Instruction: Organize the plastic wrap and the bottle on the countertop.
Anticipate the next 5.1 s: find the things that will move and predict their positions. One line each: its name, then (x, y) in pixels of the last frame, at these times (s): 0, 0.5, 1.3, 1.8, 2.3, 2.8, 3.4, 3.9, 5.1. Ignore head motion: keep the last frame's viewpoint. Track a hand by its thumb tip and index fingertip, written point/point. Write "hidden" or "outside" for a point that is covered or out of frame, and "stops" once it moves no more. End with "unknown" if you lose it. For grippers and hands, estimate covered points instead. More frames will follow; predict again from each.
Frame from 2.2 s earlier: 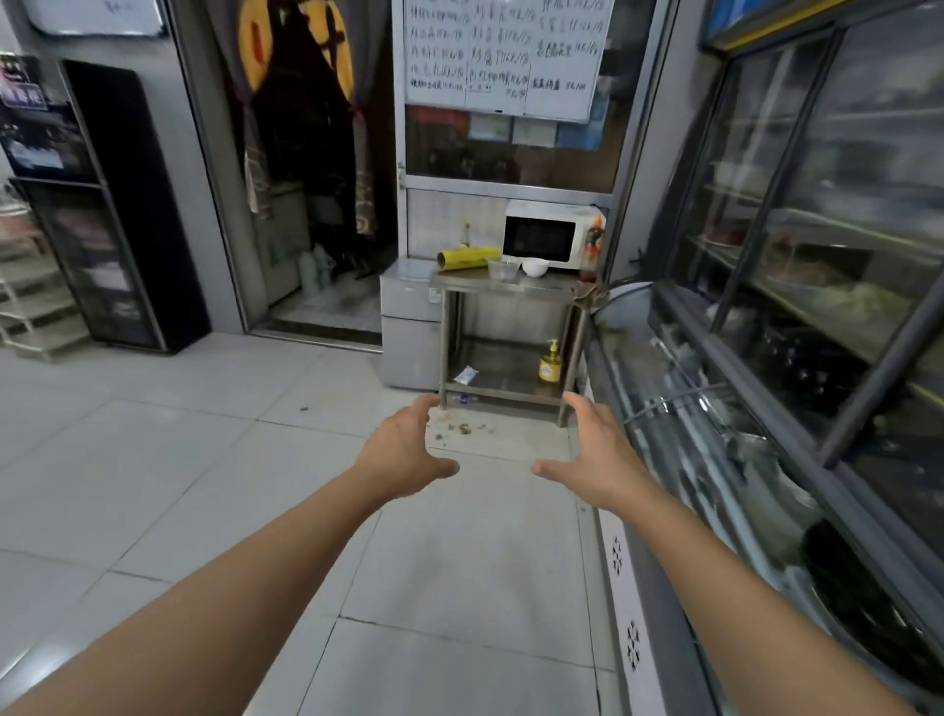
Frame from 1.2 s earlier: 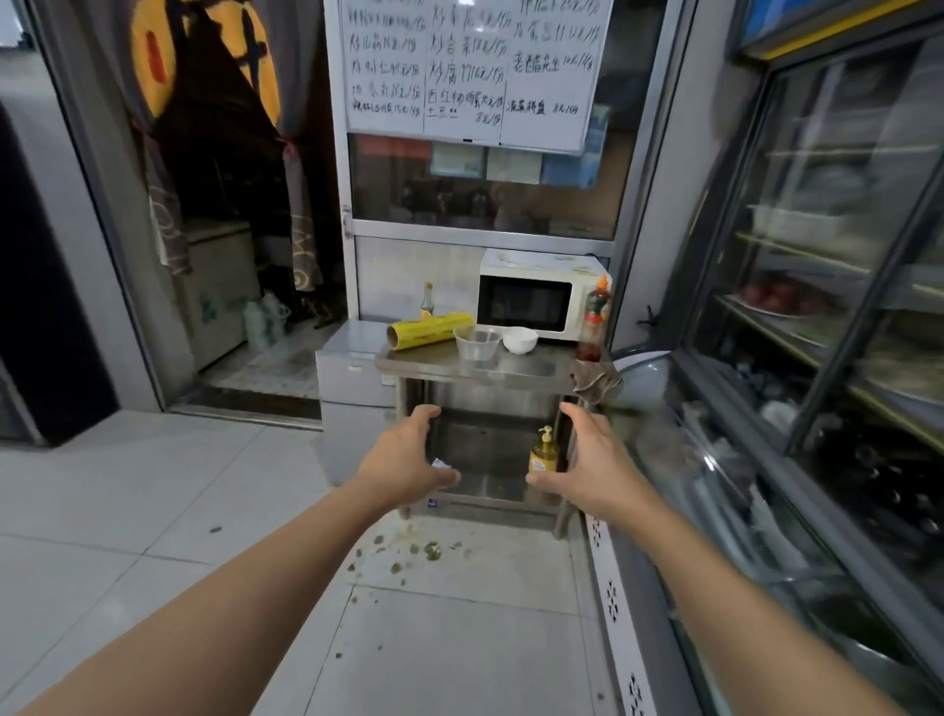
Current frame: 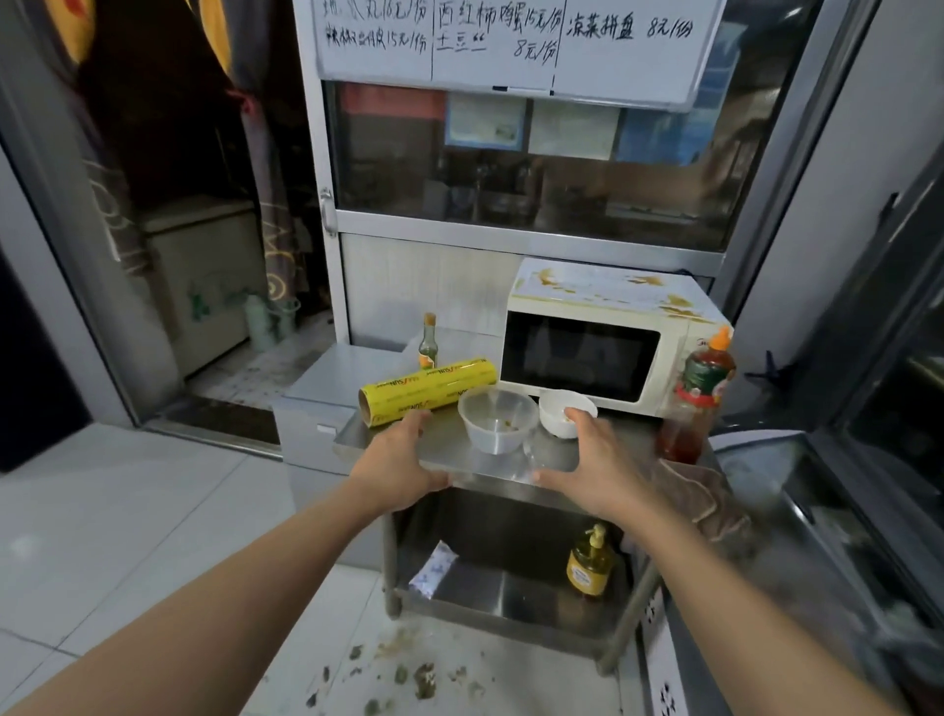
yellow plastic wrap roll: (429, 391) (429, 391) (429, 391) (421, 387) (392, 368) (417, 326) (450, 328) (451, 328) (475, 282)
left hand: (455, 474)/(430, 410) (376, 412)/(375, 364) (358, 399)/(364, 369) (369, 388)/(387, 376) (356, 353)/(375, 343) (408, 284)/(418, 284) (442, 307)/(459, 269) (447, 323)/(455, 292) (480, 280)/(487, 261)
right hand: (528, 468)/(564, 403) (438, 406)/(476, 362) (399, 389)/(426, 358) (376, 410)/(412, 380) (342, 389)/(382, 342) (393, 316)/(409, 272) (448, 294)/(485, 276) (444, 286)/(486, 263) (475, 252)/(507, 237)

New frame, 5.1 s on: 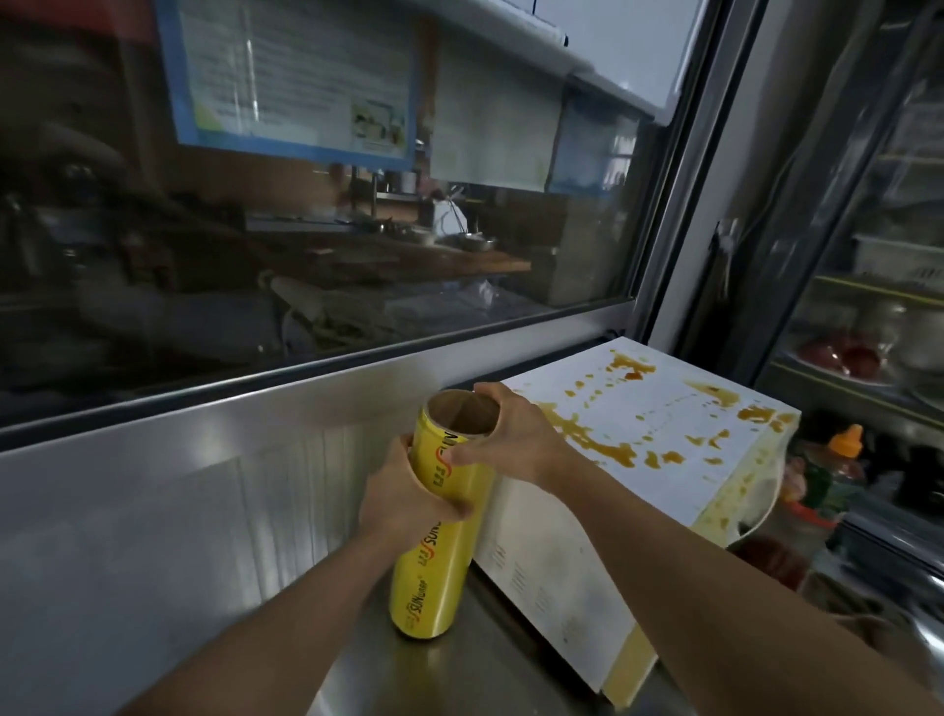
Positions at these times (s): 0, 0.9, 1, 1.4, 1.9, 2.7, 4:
yellow plastic wrap roll: (441, 517) (431, 486) stops
small green glass bottle: outside outside outside outside outside outside (380, 594)
left hand: (478, 514)/(428, 447) (460, 474)/(412, 432) (459, 480)/(413, 433) (460, 496)/(415, 450) (460, 489)/(413, 450) (467, 675)/(419, 569) (395, 578)/(380, 564)
right hand: (440, 456)/(473, 383) (440, 430)/(465, 373) (442, 436)/(466, 373) (465, 448)/(470, 382) (473, 450)/(470, 384) (524, 584)/(537, 468) (474, 625)/(476, 542)

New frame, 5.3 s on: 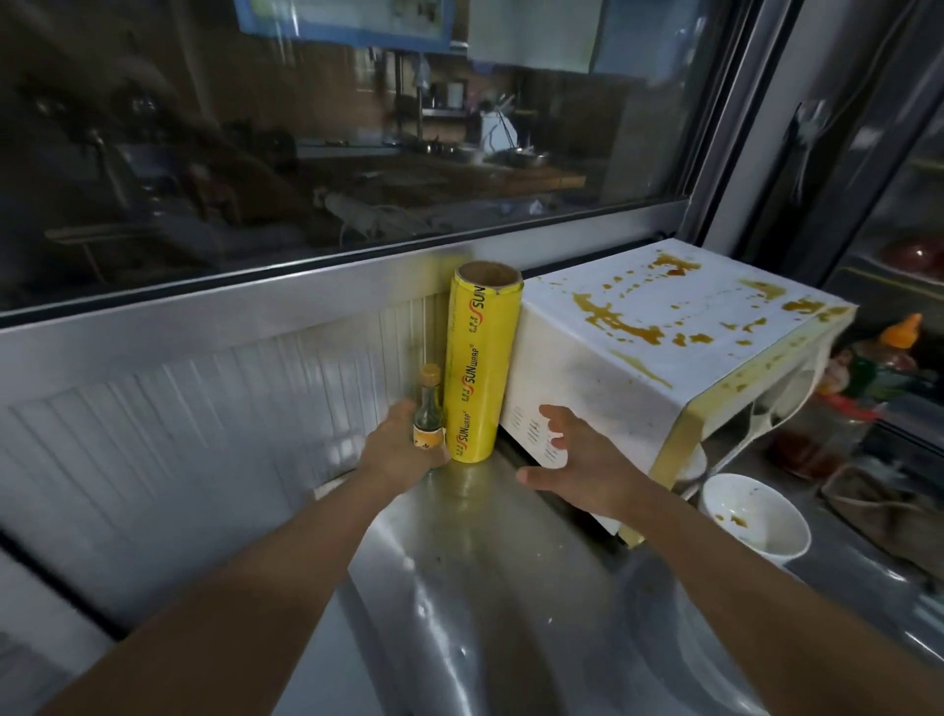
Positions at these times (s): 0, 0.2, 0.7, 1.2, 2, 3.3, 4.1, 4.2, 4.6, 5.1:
red sauce bottle with orange cap: (853, 399) (853, 399) (853, 399) (853, 399) (853, 399) (873, 401) (897, 411) (908, 406) (924, 401) (865, 453)
small white bowl: (754, 518) (754, 518) (754, 518) (754, 518) (754, 518) (754, 518) (770, 500) (780, 491) (795, 521) (778, 626)
left hand: (454, 451)/(419, 409) (489, 486)/(451, 431) (916, 696)/(780, 569) outside (920, 460)/(831, 410) (786, 510)/(721, 493) (739, 503)/(716, 484) (750, 500)/(730, 481) (767, 547)/(741, 517) (760, 673)/(724, 635)
right hand: (511, 470)/(537, 400) (572, 515)/(592, 423) outside outside outside (892, 396)/(886, 352) (906, 413)/(906, 360) (919, 409)/(919, 354) outside/(936, 340) (901, 462)/(873, 385)

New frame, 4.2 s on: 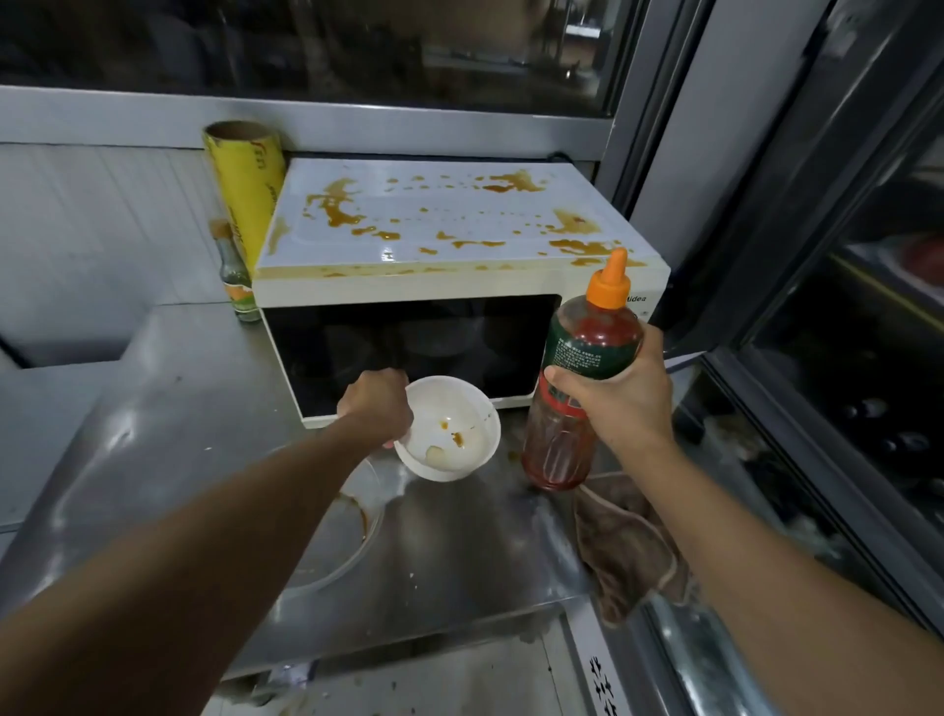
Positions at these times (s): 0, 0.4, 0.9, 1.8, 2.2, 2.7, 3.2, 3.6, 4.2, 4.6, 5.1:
red sauce bottle with orange cap: (583, 376) (519, 351) (414, 380) (420, 412) (432, 412) (436, 427) (445, 416) (429, 414) (259, 386) (10, 369) outside
small white bowl: (447, 428) (354, 427) (300, 509) (301, 523) (301, 523) (301, 523) (300, 521) (284, 508) (66, 536) outside outside
clear plastic container: (320, 524) (320, 524) (320, 524) (320, 524) (320, 524) (315, 522) (317, 517) (303, 504) (104, 522) outside outside
left hand: (391, 416)/(401, 399) (279, 423)/(299, 399) (226, 520)/(241, 488) (247, 533)/(205, 498) (264, 537)/(248, 514) (265, 533)/(253, 519) (257, 549)/(259, 518) (243, 549)/(239, 518) outside outside outside
right hand: (546, 369)/(613, 317) (480, 339)/(553, 278) (376, 374)/(447, 307) (384, 407)/(452, 342) (399, 409)/(465, 349) (408, 437)/(472, 372) (406, 463)/(460, 407) (394, 466)/(443, 410) (225, 456)/(292, 375) outside/(95, 353) outside/(45, 286)

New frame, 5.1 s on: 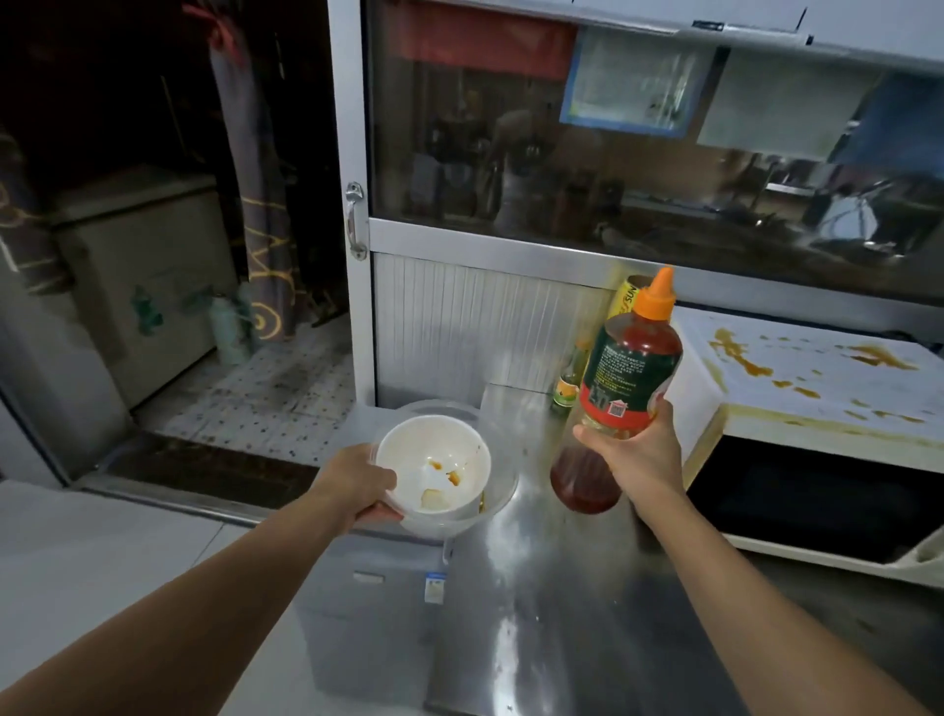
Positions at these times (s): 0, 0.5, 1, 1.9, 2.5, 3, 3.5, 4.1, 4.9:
red sauce bottle with orange cap: (619, 396) (576, 350) (548, 342) stops
small white bowl: (432, 466) (429, 404) (437, 375) (451, 382) (463, 392) (485, 405) (496, 405) stops
clear plastic container: (444, 469) (436, 408) (443, 378) (458, 386) (469, 396) (490, 408) stops
left hand: (392, 481)/(393, 460) (399, 412)/(398, 399) (408, 372)/(414, 370) (425, 378)/(428, 374) (438, 388)/(444, 380) (466, 402)/(469, 395) (478, 403)/(477, 399) (471, 395)/(460, 388) (429, 428)/(441, 424)
right hand: (573, 426)/(629, 393) (542, 373)/(589, 350) (514, 354)/(563, 349) (515, 350)/(565, 354) (527, 370)/(549, 367) (535, 398)/(523, 402) (542, 390)/(534, 399) (527, 396)/(557, 401) (491, 442)/(530, 444)

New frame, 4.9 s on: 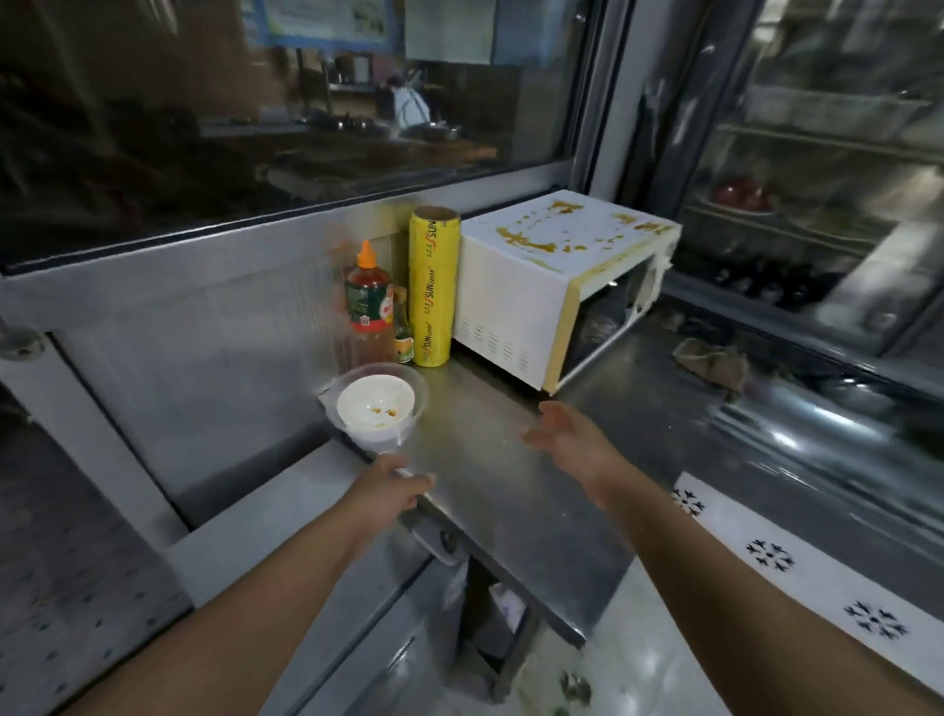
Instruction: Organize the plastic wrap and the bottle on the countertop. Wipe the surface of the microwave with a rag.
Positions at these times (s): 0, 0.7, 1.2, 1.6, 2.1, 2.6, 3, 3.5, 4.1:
brown rag: (712, 363) (712, 363) (712, 363) (712, 363) (716, 372) (683, 398) (701, 388) (689, 331) (705, 339)
left hand: (435, 471)/(419, 460) (706, 479)/(669, 459) (847, 468)/(802, 454) (776, 386)/(746, 380) (721, 352)/(710, 339) (749, 352)/(735, 344) (713, 367)/(704, 363) (775, 339)/(727, 311) (742, 290)/(757, 286)
right hand: (520, 428)/(532, 404) (804, 463)/(806, 442) (927, 448)/(909, 428) (838, 381)/(827, 373) (765, 348)/(764, 344) (721, 357)/(719, 355) (726, 348)/(739, 347) (751, 281)/(762, 280) (782, 289)/(803, 278)

